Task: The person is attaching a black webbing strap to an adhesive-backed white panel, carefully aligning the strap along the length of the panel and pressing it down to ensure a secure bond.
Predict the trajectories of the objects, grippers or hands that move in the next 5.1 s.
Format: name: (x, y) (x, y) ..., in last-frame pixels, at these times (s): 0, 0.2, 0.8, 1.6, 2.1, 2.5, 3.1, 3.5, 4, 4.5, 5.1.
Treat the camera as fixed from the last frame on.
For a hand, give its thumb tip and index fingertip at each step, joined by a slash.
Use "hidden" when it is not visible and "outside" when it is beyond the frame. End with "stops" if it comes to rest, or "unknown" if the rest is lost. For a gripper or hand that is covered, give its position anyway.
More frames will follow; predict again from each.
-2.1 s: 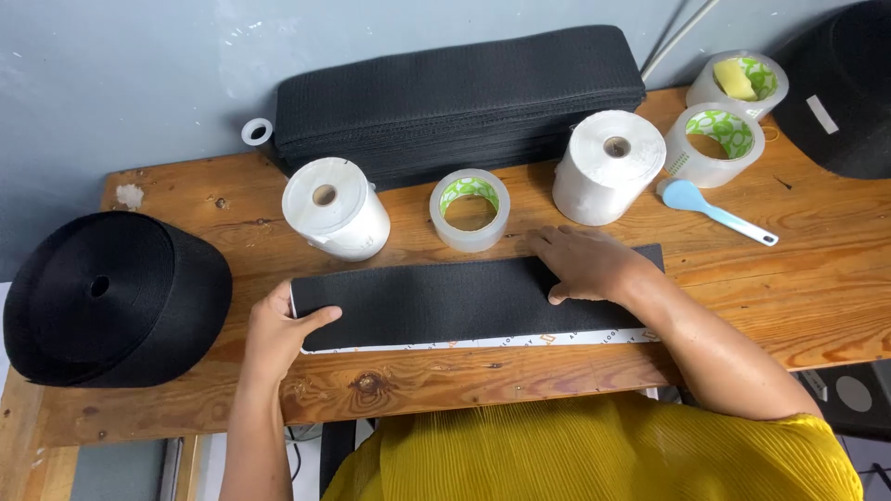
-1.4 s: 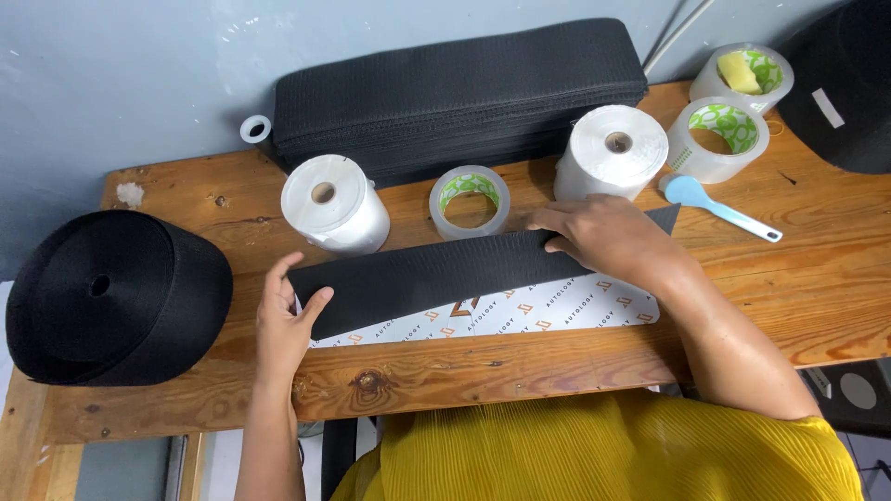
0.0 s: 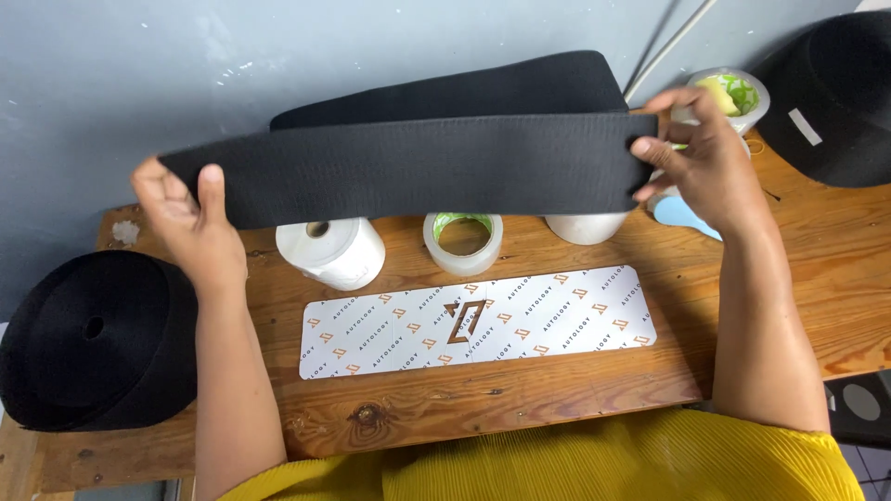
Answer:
cut black webbing strip: (425, 166) (426, 111) (433, 66) (438, 82) (440, 85) (440, 103) stops
left hand: (206, 169)/(178, 166) (190, 113)/(147, 111) (220, 126)/(207, 73) (241, 134)/(238, 100) (252, 134)/(253, 111) (270, 152)/(271, 131) (271, 157)/(274, 139) (273, 162)/(275, 143) (277, 163)/(276, 139) (302, 168)/(289, 144) (300, 166)/(286, 141)
right hand: (635, 143)/(654, 110) (656, 92)/(673, 85) (651, 25)/outside (633, 53)/(629, 32) (624, 55)/(623, 39) (612, 73)/(611, 61) (608, 79)/(605, 68) (604, 82)/(602, 73) (604, 85)/(601, 79) (585, 104)/(599, 82) (588, 100)/(602, 73)

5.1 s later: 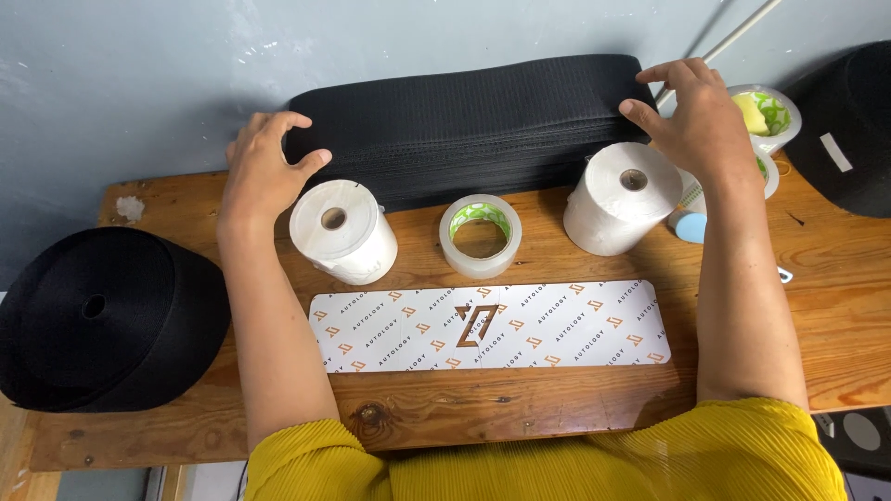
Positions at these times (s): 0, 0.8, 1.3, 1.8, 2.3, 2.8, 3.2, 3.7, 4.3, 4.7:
cut black webbing strip: (468, 100) (446, 116) stops
large white plastic film roll: (622, 199) (622, 199) (622, 199) (620, 202) (656, 133) (626, 48) (612, 54) (614, 58) stops
left hand: (322, 154)/(309, 128) (466, 178)/(456, 129) (451, 188)/(456, 129) (444, 194)/(454, 128) (447, 197)/(453, 129) (443, 195)/(451, 128) (445, 195)/(451, 128) (439, 188)/(440, 127) (429, 182)/(434, 127) (426, 181)/(434, 129)
right hand: (627, 109)/(644, 82) (622, 119)/(633, 93) (626, 211)/(644, 178) (609, 242)/(637, 185) (652, 184)/(701, 106) (601, 71)/(652, 13) (574, 80)/(644, 15) (586, 87)/(670, 4) (553, 196)/(532, 172) (524, 260)/(493, 240)

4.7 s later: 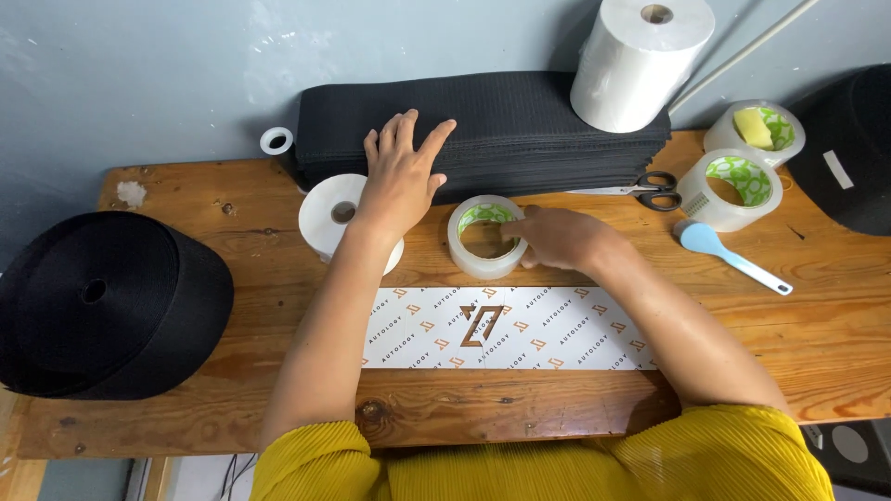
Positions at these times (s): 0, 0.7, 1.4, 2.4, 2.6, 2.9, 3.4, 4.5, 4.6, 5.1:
clear tape roll with green core: (487, 237) (509, 101) (513, 92) stops
white plastic film roll: (338, 220) (338, 220) (338, 220) (338, 220) (338, 220) (355, 235) (351, 231) (325, 76) stops
left hand: (438, 177)/(449, 125) (431, 177)/(446, 127) (432, 177)/(447, 124) (424, 184)/(420, 103) (386, 235)/(363, 143) (391, 284)/(322, 204) (380, 256)/(324, 219) (361, 108)/(272, 55) (368, 103)/(284, 51) (367, 98)/(283, 43)
right hand: (532, 259)/(501, 239) (533, 149)/(533, 118) (526, 131)/(536, 103) (526, 155)/(527, 107) (528, 156)/(529, 106) (470, 198)/(454, 148) stops

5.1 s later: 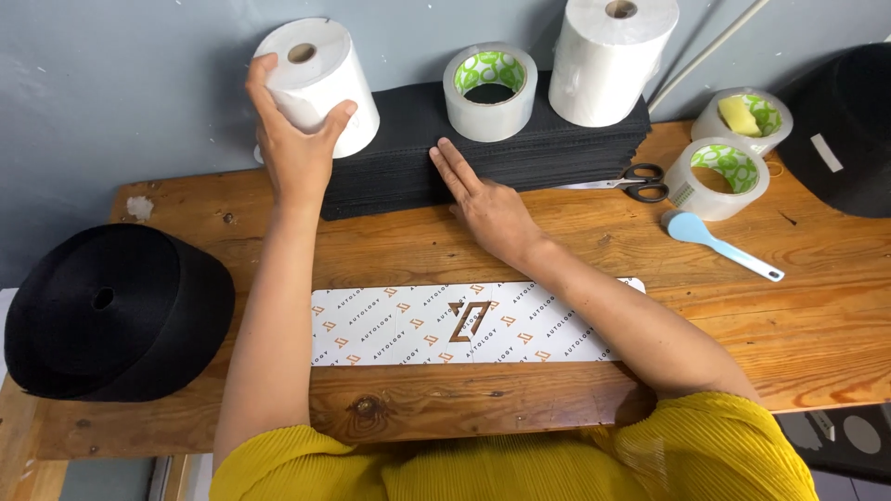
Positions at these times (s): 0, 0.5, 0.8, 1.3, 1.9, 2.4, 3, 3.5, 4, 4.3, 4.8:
large black webbing roll: (118, 312) (118, 312) (118, 312) (119, 313) (144, 284) (153, 278) (167, 283) (163, 282) (157, 283) stops
left hand: (351, 108)/(273, 61) (323, 222)/(262, 165) (220, 277)/(179, 248) (196, 292)/(146, 272) (234, 246)/(175, 228) (57, 267)/outside (84, 307)/(74, 285) (93, 337)/(48, 309) (216, 353)/(191, 304) (215, 328)/(202, 314) (251, 312)/(251, 286)
right hand: (457, 204)/(436, 153) (457, 210)/(429, 152) (430, 289)/(410, 244) (436, 335)/(414, 274) (448, 326)/(428, 284) stops

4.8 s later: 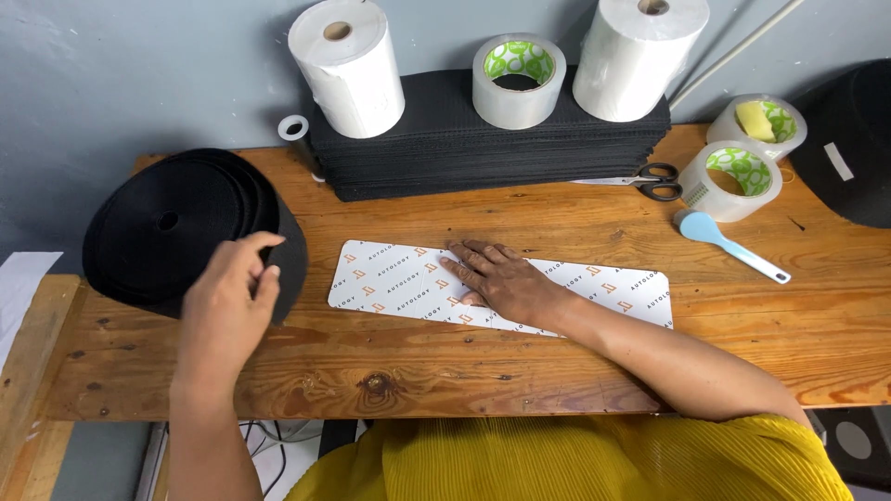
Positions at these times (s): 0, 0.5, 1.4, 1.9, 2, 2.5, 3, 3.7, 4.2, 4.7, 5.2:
large black webbing roll: (189, 234) (181, 233) (192, 227) (196, 224) (198, 223) (196, 223) (194, 218) (194, 225) (194, 231) (170, 252) (158, 254)
white logo-printed panel: (497, 288) (497, 288) (541, 282) (552, 219) (553, 214) (599, 267) (546, 311) (584, 299) (614, 292) (645, 280) (644, 275)
left hand: (276, 273)/(278, 247) (320, 250)/(327, 238) (454, 265)/(453, 256) (491, 255)/(493, 243) (490, 253)/(486, 241) (447, 223)/(443, 216) (474, 236)/(462, 240) (270, 204)/(260, 171) (252, 221)/(258, 181) (216, 245)/(224, 178) (320, 190)/(305, 154)
right hand: (463, 301)/(443, 263) (461, 300)/(442, 261) (499, 261)/(486, 227) (531, 193)/(509, 172) (539, 190)/(517, 164) (562, 250)/(549, 218) (489, 275)/(470, 253) (536, 272)/(521, 259) (564, 260)/(547, 249) (590, 246)/(583, 241) (594, 234)/(587, 226)

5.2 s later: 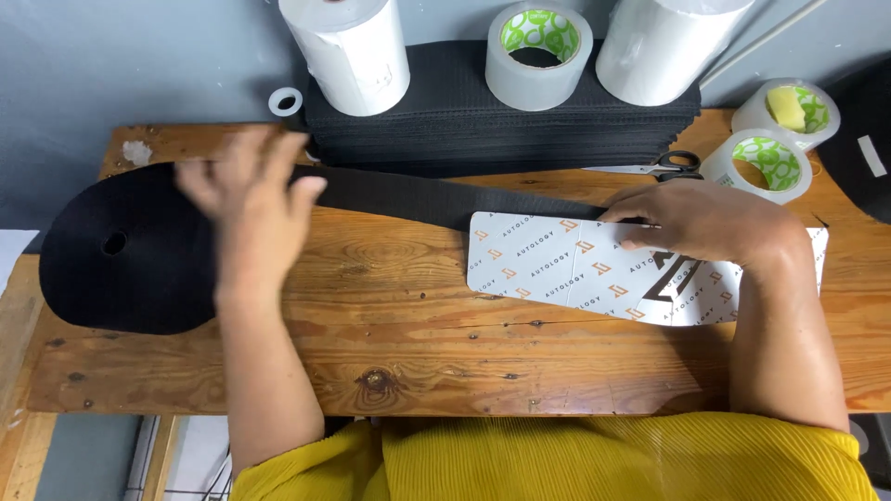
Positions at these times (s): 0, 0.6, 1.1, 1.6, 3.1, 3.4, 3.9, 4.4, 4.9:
white logo-printed panel: (665, 278) (638, 284) (629, 278) (586, 270) (429, 221) (413, 223) (399, 227) (405, 223) (418, 221)
left hand: (318, 179)/(300, 138) (385, 190)/(383, 192) (414, 211)/(410, 211) (435, 236)/(428, 218) (314, 198)/(308, 187) (295, 198)/(290, 188) (436, 225)/(427, 173) (452, 221)/(438, 207) (454, 218)/(436, 204)
right hand: (617, 236)/(607, 225) (592, 252)/(578, 242) (579, 249)/(566, 233) (545, 247)/(542, 239) (567, 246)/(567, 234) (567, 240)/(565, 232) (553, 238)/(551, 231) (588, 233)/(588, 178) (584, 248)/(589, 252)

